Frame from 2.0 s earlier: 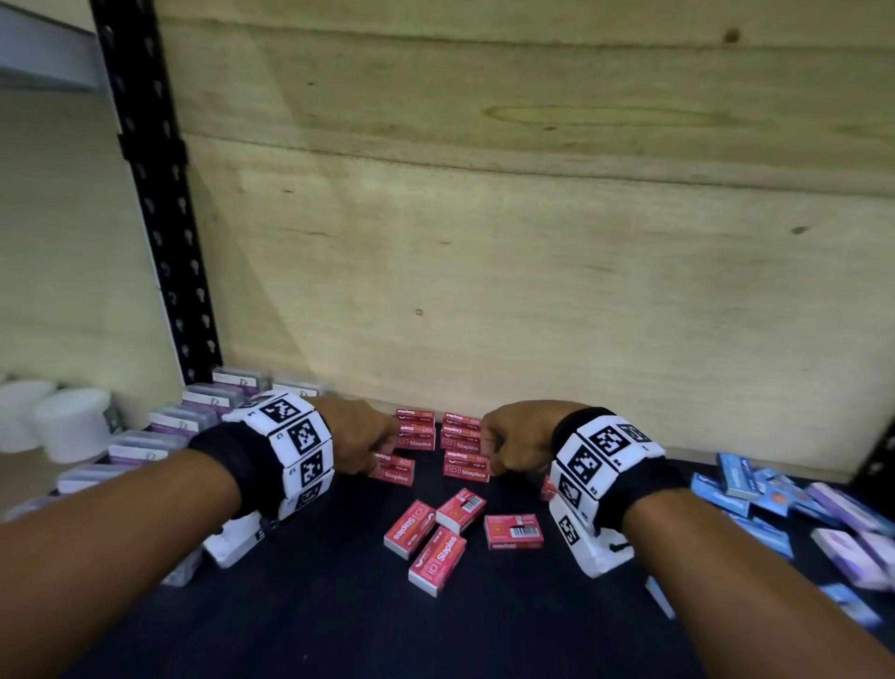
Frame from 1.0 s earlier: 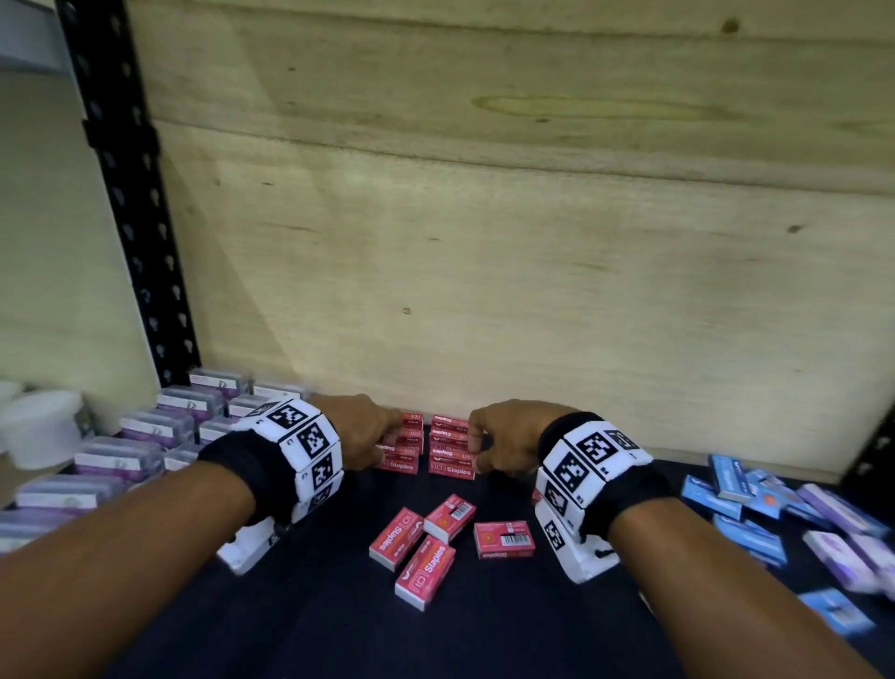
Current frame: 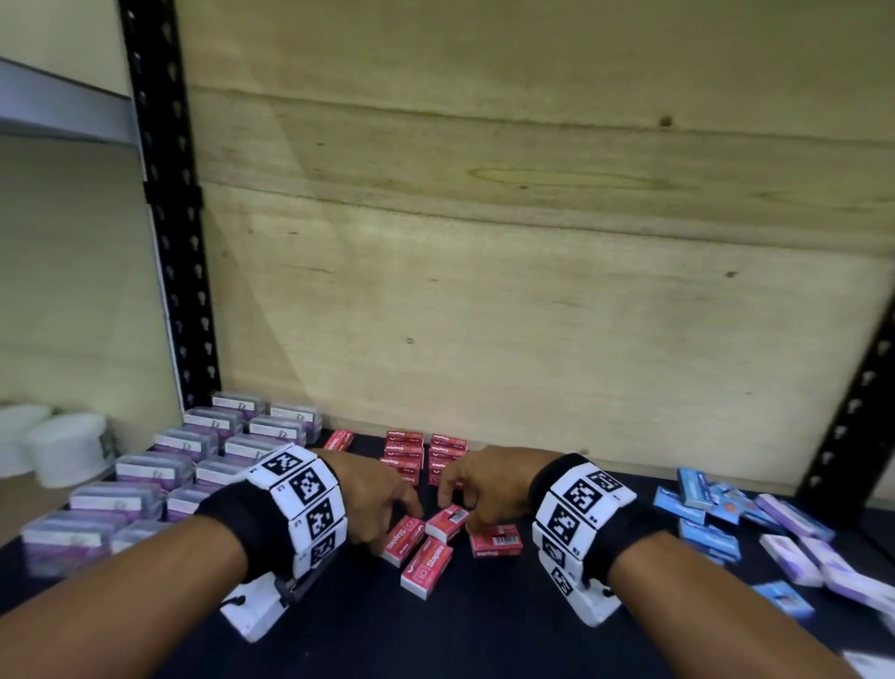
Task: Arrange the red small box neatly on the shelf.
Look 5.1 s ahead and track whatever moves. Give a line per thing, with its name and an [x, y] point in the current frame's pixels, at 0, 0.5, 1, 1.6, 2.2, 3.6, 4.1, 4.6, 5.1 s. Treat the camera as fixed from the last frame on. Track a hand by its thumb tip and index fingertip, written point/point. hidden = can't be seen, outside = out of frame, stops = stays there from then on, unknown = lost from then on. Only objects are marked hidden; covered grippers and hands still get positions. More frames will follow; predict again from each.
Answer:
small red staples box: [403, 539] [379, 526] [381, 500] [391, 493] [399, 490] [392, 493] stops
small red staples box: [446, 522] [439, 514] [454, 512] [446, 499] [438, 497] [447, 498] stops
small red staples box: [427, 566] [427, 566] [427, 566] [427, 566] [427, 566] [427, 564] [394, 564] [381, 528] [381, 521]
small red staples box: [495, 540] [495, 540] [495, 540] [495, 540] [495, 540] [498, 539] [495, 540] [462, 531] [444, 525]
left hand: [386, 546]/[427, 505] [364, 560]/[388, 497] [362, 497]/[372, 480] [374, 489]/[378, 473] [387, 486]/[390, 472] [417, 587]/[433, 517] [382, 571]/[388, 541] [367, 526]/[368, 510] [355, 527]/[369, 498]
right hand: [468, 530]/[441, 504] [450, 517]/[449, 509] [470, 512]/[472, 504] [463, 500]/[468, 489] [452, 501]/[458, 486] [521, 536]/[507, 534] [507, 549]/[506, 537] [477, 536]/[482, 528] [462, 536]/[469, 518]

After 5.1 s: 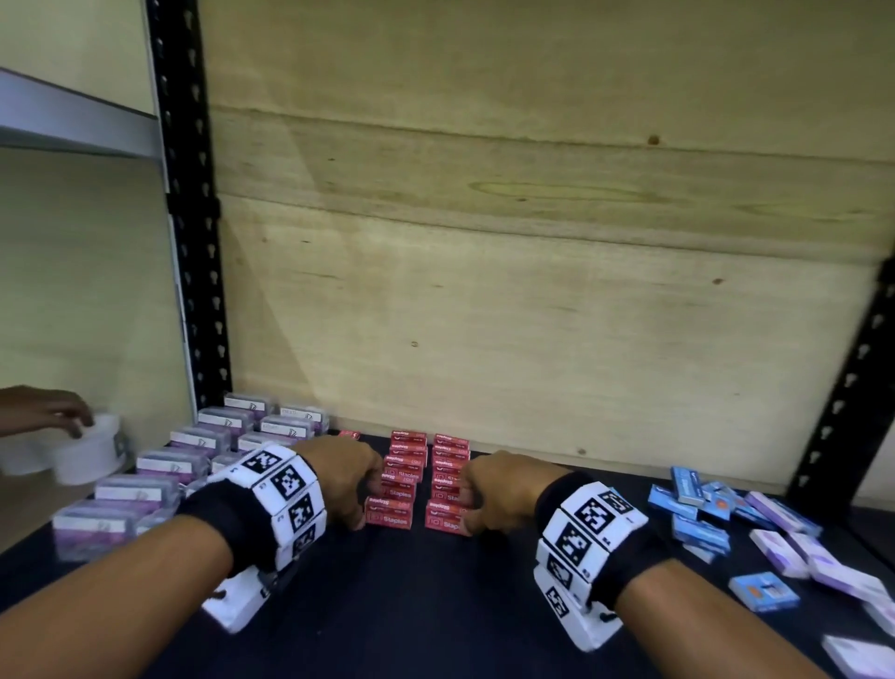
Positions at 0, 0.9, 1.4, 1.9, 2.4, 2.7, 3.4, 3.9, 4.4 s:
small red staples box: [348, 435] [352, 439] [352, 442] [382, 427] [399, 509] [393, 555] [372, 578] [376, 556] [375, 553]
small red staples box: hidden [546, 502] [546, 502] [547, 502] [536, 500] [535, 531] [478, 573] [460, 564] [448, 556]
left hand: [363, 518]/[375, 491] [341, 446]/[366, 421] [352, 448]/[358, 425] [378, 450]/[373, 422] [405, 545]/[421, 494] [405, 591]/[385, 538] [353, 596]/[359, 556] [357, 549]/[357, 537] [361, 551]/[360, 535]
right hand: [465, 527]/[471, 511] [510, 512]/[490, 466] [511, 511]/[488, 467] [523, 494]/[514, 466] [559, 526]/[548, 501] [552, 529]/[541, 518] [489, 595]/[487, 565] [479, 568]/[485, 556] [471, 564]/[478, 544]

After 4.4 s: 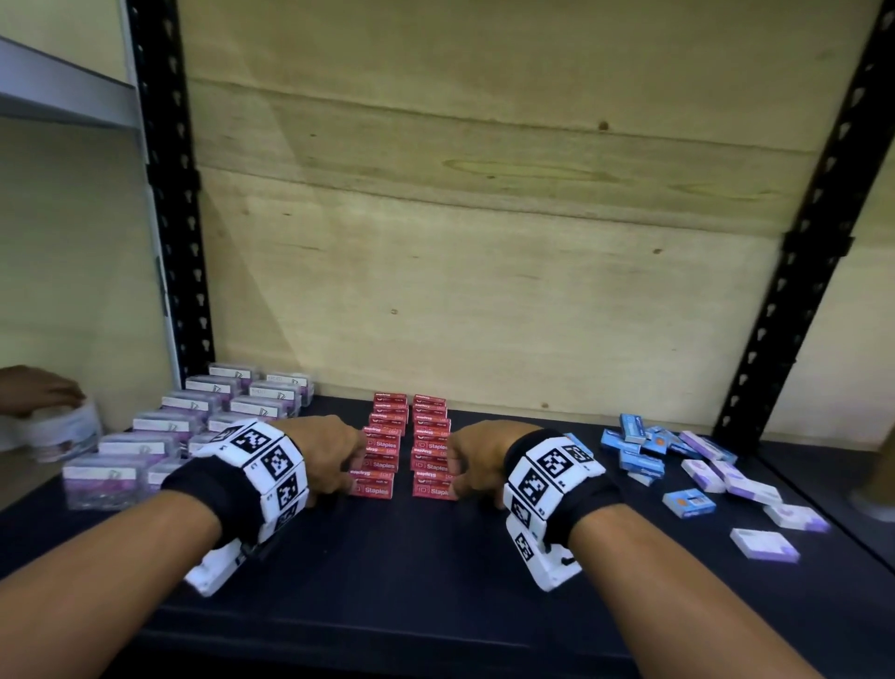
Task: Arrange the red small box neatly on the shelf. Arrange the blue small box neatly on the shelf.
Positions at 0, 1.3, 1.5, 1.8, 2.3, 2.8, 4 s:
small blue staples box: [549, 466] [549, 466] [549, 466] [554, 460] [546, 460] [525, 445] [506, 431]
left hand: [357, 486]/[355, 473] [468, 444]/[455, 434] [524, 454]/[502, 447] [567, 472]/[519, 457] [541, 464]/[520, 453] [519, 429]/[519, 433] [503, 425]/[512, 417]
right hand: [454, 490]/[458, 476] [571, 448]/[567, 434] [594, 450]/[578, 426] [590, 464]/[565, 430] [582, 465]/[559, 434] [581, 441]/[575, 423] [584, 440]/[583, 430]

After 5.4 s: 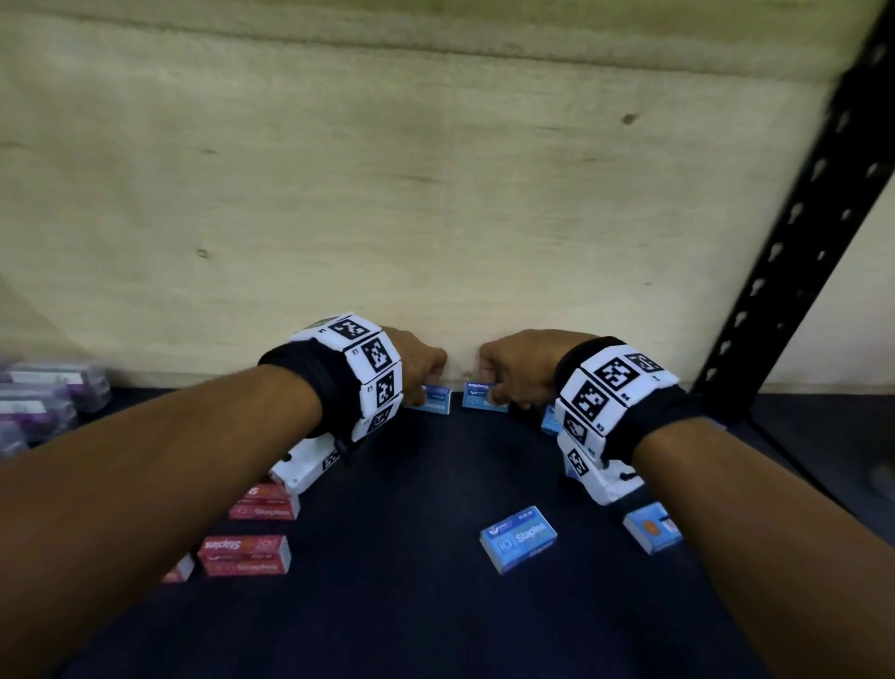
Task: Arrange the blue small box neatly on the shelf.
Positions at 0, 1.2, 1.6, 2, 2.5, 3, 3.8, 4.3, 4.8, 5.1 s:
small blue staples box: [517, 538] [517, 538] [517, 538] [519, 535] [514, 528] [429, 449] [441, 430] [437, 428] stops
small blue staples box: hidden hidden [587, 406] [586, 398] [585, 388] [517, 411] [485, 430] [480, 428] [491, 428] [489, 427]
left hand: [427, 392]/[432, 370] [427, 398]/[422, 368] [422, 387]/[410, 366] [529, 542]/[484, 503] [503, 547]/[503, 505] [418, 455]/[417, 435] [426, 426]/[426, 405] [421, 424]/[421, 407] [405, 431]/[394, 404] [467, 420]/[447, 398]
right hand: [487, 394]/[487, 382] [489, 398]/[488, 386] [520, 392]/[505, 366] [564, 414]/[554, 380] [591, 426]/[570, 366] [530, 425]/[490, 386] [489, 432]/[490, 413] [488, 430]/[487, 412] [508, 432]/[510, 406] [593, 410]/[595, 390]

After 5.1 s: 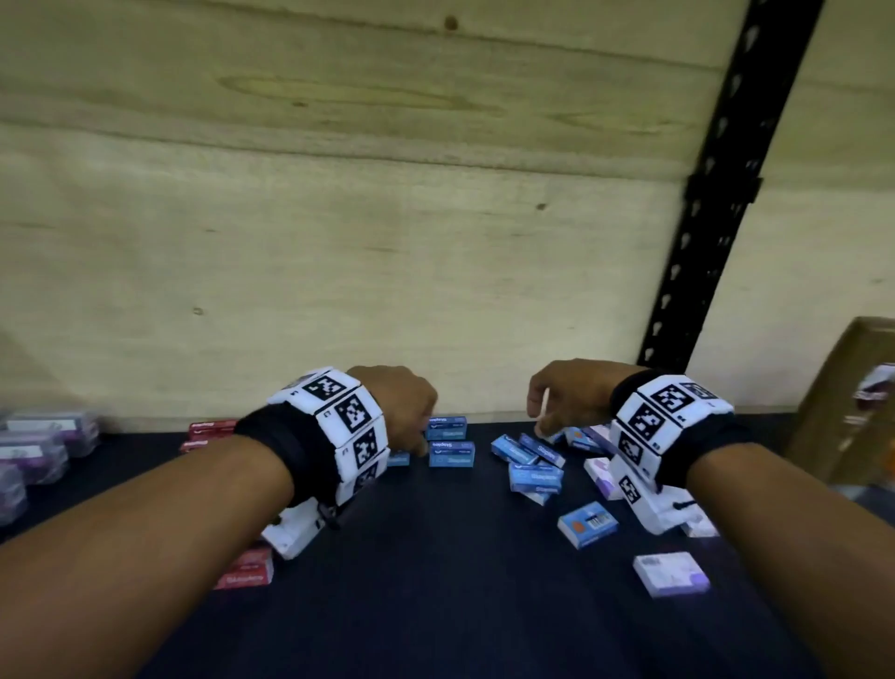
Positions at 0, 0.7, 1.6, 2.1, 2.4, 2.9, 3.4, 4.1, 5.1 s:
small blue staples box: [536, 477] [540, 477] [419, 514] [389, 505] [389, 489] [397, 483] [398, 483] hidden hidden
small blue staples box: [513, 451] [535, 451] [497, 485] [460, 498] [454, 490] [447, 480] [455, 479] hidden [462, 479]
small blue staples box: [538, 496] [538, 496] [538, 496] [538, 496] [538, 496] [538, 496] [538, 496] [543, 482] [497, 521]
small blue staples box: [541, 449] [541, 449] [541, 449] [541, 449] [541, 449] [541, 449] [541, 449] [541, 449] [514, 453]
left hand: [426, 445]/[409, 427] [530, 489]/[519, 464] [398, 527]/[407, 495] [372, 508]/[359, 489] [372, 480]/[364, 471] [375, 477]/[367, 468] [382, 492]/[371, 467] [543, 496]/[497, 497] [480, 522]/[452, 529]
right hand: [532, 433]/[534, 417] [544, 460]/[551, 451] [509, 488]/[497, 470] [473, 512]/[469, 487] [471, 490]/[470, 476] [465, 484]/[461, 465] [473, 482]/[469, 458] [546, 449]/[543, 439] [516, 467]/[536, 453]

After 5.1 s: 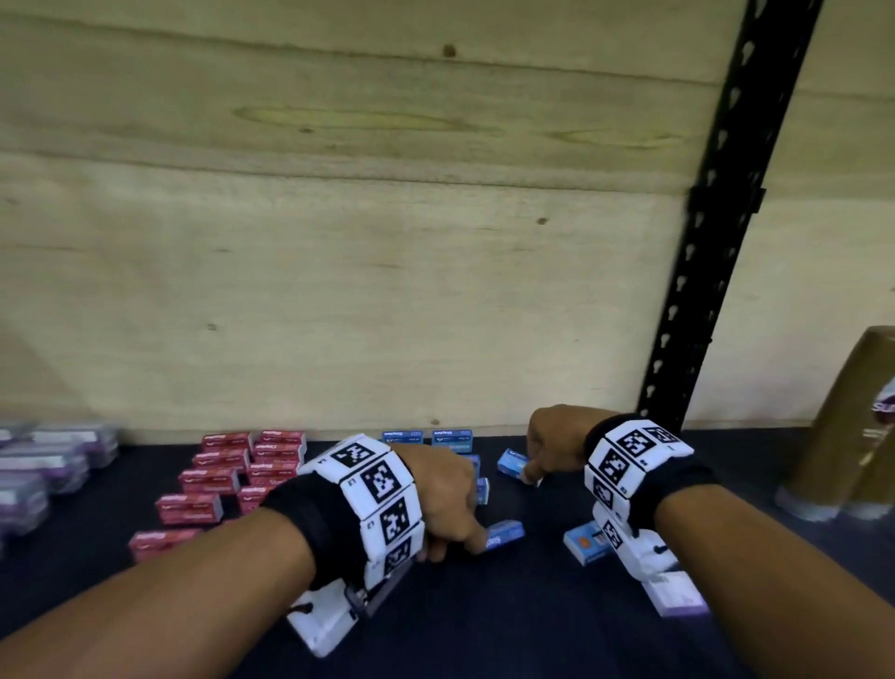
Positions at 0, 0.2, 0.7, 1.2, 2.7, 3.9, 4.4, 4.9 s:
small blue staples box: [501, 535] [478, 533] [462, 533] [387, 532] [388, 531] hidden [373, 525] [373, 525]
small blue staples box: [517, 466] [525, 478] [530, 507] [464, 526] [460, 525] hidden hidden hidden
left hand: [483, 536]/[456, 543] [457, 534]/[440, 549] [453, 527]/[438, 516] [375, 533]/[364, 519] [375, 526]/[369, 509] [593, 551]/[562, 521] [571, 552]/[538, 530] [568, 554]/[539, 521]
right hand: [521, 481]/[543, 467] [535, 490]/[542, 473] [542, 516]/[543, 493] [472, 532]/[476, 507] [475, 480]/[470, 473] [699, 524]/[689, 507] [634, 464]/[633, 447] [619, 463]/[614, 441]

